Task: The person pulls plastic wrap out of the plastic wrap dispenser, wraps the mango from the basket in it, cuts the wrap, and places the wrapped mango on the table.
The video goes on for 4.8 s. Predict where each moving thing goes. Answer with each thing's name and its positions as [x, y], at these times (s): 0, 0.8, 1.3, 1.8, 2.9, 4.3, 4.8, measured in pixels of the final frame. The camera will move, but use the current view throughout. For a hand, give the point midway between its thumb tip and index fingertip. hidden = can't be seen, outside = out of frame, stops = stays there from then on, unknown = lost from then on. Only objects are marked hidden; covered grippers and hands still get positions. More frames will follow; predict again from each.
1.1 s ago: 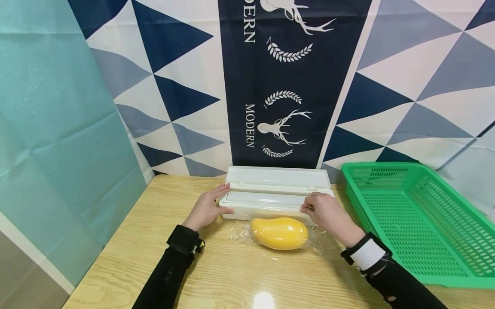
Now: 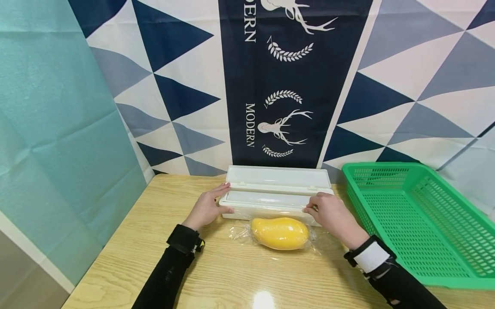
right hand: [315, 212] [320, 212] [322, 213] [321, 211] [326, 214] [330, 213] [332, 213]

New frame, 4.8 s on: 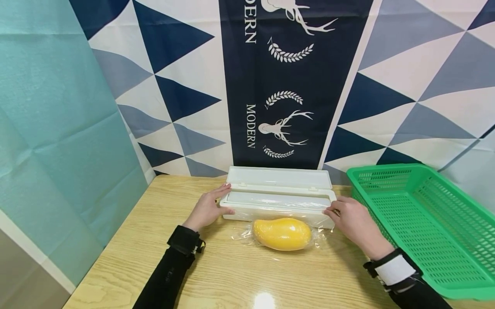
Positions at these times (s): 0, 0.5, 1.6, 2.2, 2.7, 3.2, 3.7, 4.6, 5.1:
yellow mango: [283, 233] [283, 233] [283, 233] [283, 233] [283, 237] [283, 248] [281, 267] stops
clear plastic wrap sheet: [282, 231] [282, 231] [280, 230] [280, 231] [280, 232] [281, 243] [282, 264] stops
left hand: [241, 200] [242, 199] [243, 200] [244, 200] [245, 207] [246, 219] [248, 235] [249, 247] [254, 247]
right hand: [335, 214] [338, 213] [325, 214] [327, 212] [326, 217] [322, 233] [322, 246] [307, 265] [296, 268]

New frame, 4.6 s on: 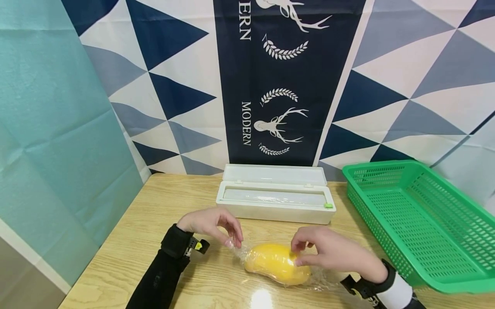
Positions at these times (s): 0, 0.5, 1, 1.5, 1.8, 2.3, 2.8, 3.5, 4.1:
yellow mango: [278, 263] [276, 263] [276, 265] [277, 263] [278, 264] [278, 265] [281, 236] [278, 228] [276, 229]
clear plastic wrap sheet: [277, 263] [276, 263] [275, 269] [277, 268] [277, 269] [277, 270] [279, 242] [278, 231] [276, 231]
left hand: [245, 244] [250, 245] [274, 249] [278, 263] [280, 266] [278, 267] [281, 232] [275, 218] [272, 220]
right hand: [302, 261] [292, 264] [290, 266] [291, 263] [293, 263] [295, 266] [299, 234] [300, 235] [297, 241]

